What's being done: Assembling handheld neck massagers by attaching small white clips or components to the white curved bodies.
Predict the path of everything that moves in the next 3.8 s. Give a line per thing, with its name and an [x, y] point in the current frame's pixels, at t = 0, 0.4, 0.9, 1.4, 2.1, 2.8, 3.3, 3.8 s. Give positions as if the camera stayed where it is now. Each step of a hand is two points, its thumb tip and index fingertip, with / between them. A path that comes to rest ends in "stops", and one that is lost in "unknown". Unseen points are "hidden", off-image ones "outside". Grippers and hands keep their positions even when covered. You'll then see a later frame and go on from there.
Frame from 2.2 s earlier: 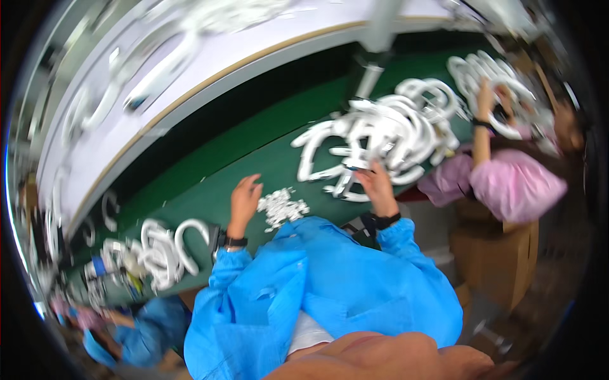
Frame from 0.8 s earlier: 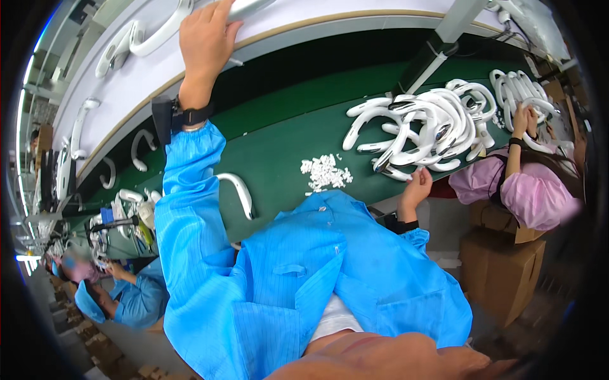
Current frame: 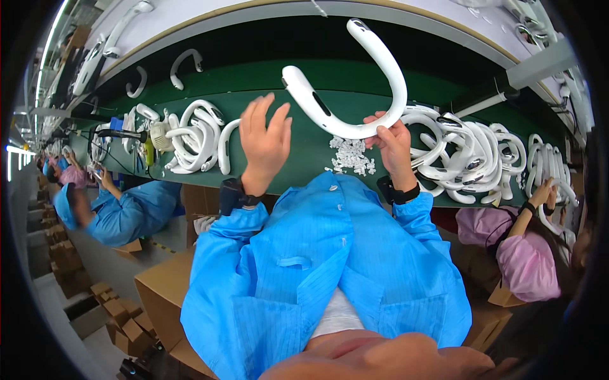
white curved neck massager: [360, 129] [317, 104] [289, 134] [303, 141] [316, 131] [324, 118] [327, 117] [331, 116]
small white clip: hidden hidden hidden [370, 152] [328, 138] [323, 132] hidden hidden
left hand: [291, 124]/[290, 115] [304, 131]/[323, 143] [302, 159]/[309, 155] [310, 153]/[314, 147] [325, 146]/[324, 133] [314, 134]/[321, 123] stops
right hand: [380, 131]/[378, 118] [338, 139]/[347, 124] [372, 146]/[375, 135] [371, 149]/[372, 149] [333, 137]/[334, 134] [325, 138]/[325, 136] [328, 137]/[328, 135] [334, 134]/[333, 130]

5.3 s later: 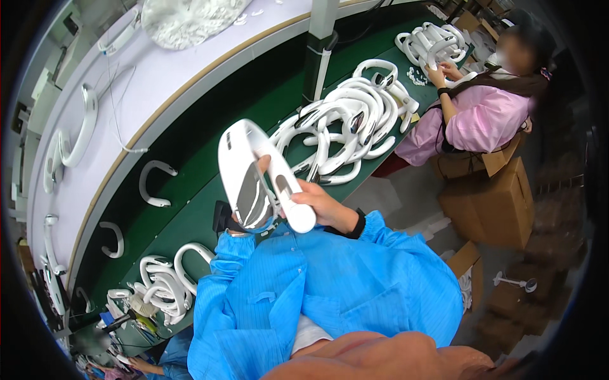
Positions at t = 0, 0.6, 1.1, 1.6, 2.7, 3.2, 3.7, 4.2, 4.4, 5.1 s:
white curved neck massager: [255, 157] [406, 56] [399, 59] [395, 71] hidden hidden hidden hidden hidden hidden
white curved neck massager: [147, 177] [147, 177] [147, 177] [147, 177] [191, 160] [170, 188] [211, 222] [219, 223] [215, 215] [199, 230]
small white clip: hidden hidden hidden hidden hidden [291, 203] [281, 198] [248, 211] [245, 212] hidden
left hand: [264, 162]/[256, 145] [289, 226]/[306, 217] [355, 140]/[360, 132] [352, 116]/[372, 122] [189, 160]/[189, 159] [193, 200]/[197, 197] [235, 226]/[238, 220] [251, 222]/[252, 211] [249, 220]/[241, 206] [233, 220]/[233, 210]
right hand: [294, 200]/[279, 188] [402, 76]/[399, 79] [404, 67]/[403, 72] [409, 86]/[408, 84] [298, 223]/[291, 207] [292, 202]/[291, 201] [283, 200]/[283, 199] [256, 211]/[252, 211] [251, 209]/[248, 208] [236, 219]/[234, 214]

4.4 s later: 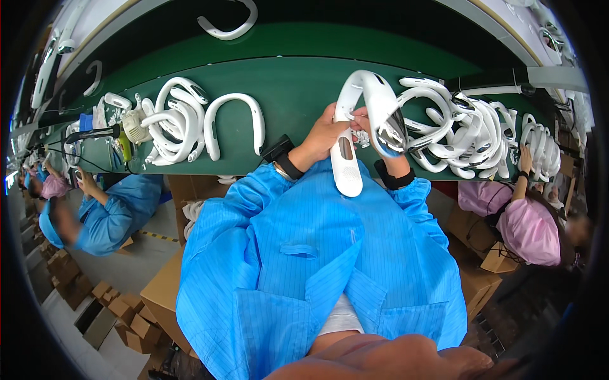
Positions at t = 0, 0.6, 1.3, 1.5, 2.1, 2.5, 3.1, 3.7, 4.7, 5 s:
white curved neck massager: [360, 103] [352, 105] [348, 112] [340, 114] [448, 124] [572, 170] hidden hidden hidden hidden
left hand: [350, 127]/[349, 108] [341, 115]/[345, 106] [341, 109]/[343, 104] [340, 107]/[346, 103] [440, 111]/[440, 104] [418, 94]/[416, 89] [372, 67]/[369, 59] unknown
right hand: [360, 120]/[357, 116] [350, 118]/[348, 112] [346, 129]/[357, 110] [356, 127]/[348, 119] [425, 176]/[409, 142] [540, 175]/[537, 160] unknown

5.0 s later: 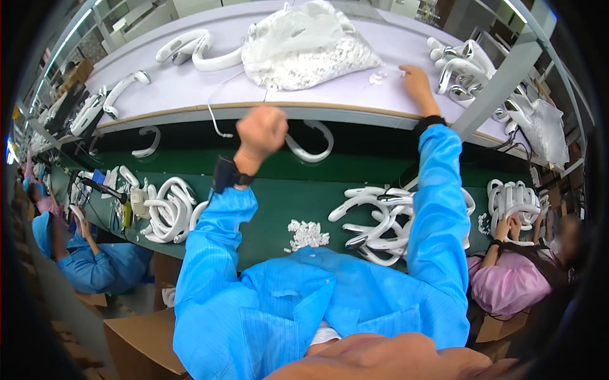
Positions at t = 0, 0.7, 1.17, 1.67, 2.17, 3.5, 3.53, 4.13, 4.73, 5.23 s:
white curved neck massager: [316, 154] [332, 161] [310, 167] [309, 165] [288, 191] [295, 224] [296, 223] [297, 221] [288, 214] [297, 216]
small white clip: [401, 73] [412, 85] [418, 82] [389, 149] [361, 183] [297, 220] [297, 220] [296, 223] [302, 224] [294, 222]
left hand: [285, 116]/[282, 115] [321, 165]/[321, 164] [295, 160]/[285, 152] [299, 163]/[298, 167] [282, 186]/[285, 182] [293, 211]/[298, 207] [292, 210]/[297, 207] [287, 210]/[294, 209] [288, 221]/[289, 206] [291, 226]/[294, 206]
right hand: [408, 74]/[401, 68] [414, 86]/[413, 81] [420, 83]/[418, 76] [393, 151]/[388, 144] [364, 186]/[360, 180] [304, 219]/[299, 220] [303, 219]/[299, 220] [297, 225]/[296, 221] [307, 219]/[306, 215] [298, 222]/[295, 218]

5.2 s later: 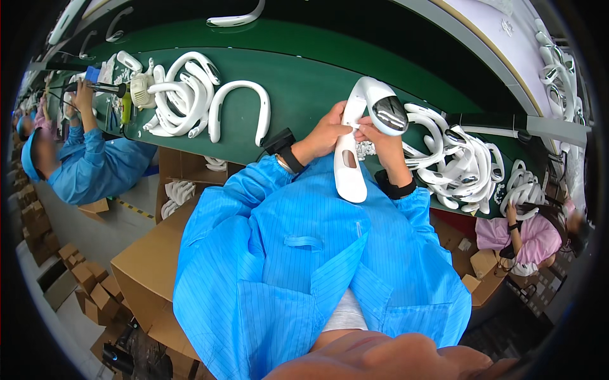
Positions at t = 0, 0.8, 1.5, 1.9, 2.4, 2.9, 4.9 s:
white curved neck massager: [358, 119] [374, 114] [385, 109] [385, 109] [395, 118] [401, 135] [501, 170]
left hand: [353, 131]/[358, 106] [360, 130]/[362, 107] [365, 122]/[365, 92] [368, 120]/[368, 91] [371, 119]/[376, 97] [417, 136]/[425, 127] [327, 60]/[326, 45]
right hand: [363, 129]/[360, 122] [365, 132]/[366, 127] [379, 126]/[384, 110] [382, 121]/[382, 108] [382, 127]/[383, 115] [416, 151]/[432, 130] [495, 183]/[493, 186]

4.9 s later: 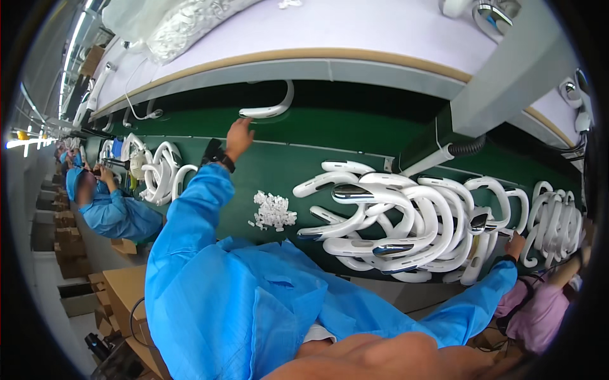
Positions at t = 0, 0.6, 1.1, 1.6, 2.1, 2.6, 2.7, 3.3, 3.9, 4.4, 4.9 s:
white curved neck massager: [278, 107] [298, 111] [291, 168] [286, 182] [267, 142] [241, 147] [238, 146] [244, 158] [235, 136] [269, 172] [300, 163]
small white clip: hidden hidden hidden hidden outside outside outside outside [202, 137] [196, 184] hidden
left hand: [250, 136]/[246, 123] [262, 122]/[267, 116] [226, 177]/[230, 173] [223, 183]/[226, 177] [206, 142]/[221, 143] [190, 149]/[199, 147] [190, 156]/[194, 148] [161, 163]/[165, 137] [150, 137]/[146, 126] [189, 154]/[200, 153] [230, 171]/[239, 171]
right hand: [514, 224]/[512, 229] outside outside outside outside outside outside outside [204, 140]/[203, 135] [198, 186]/[200, 185] [226, 182]/[229, 182]

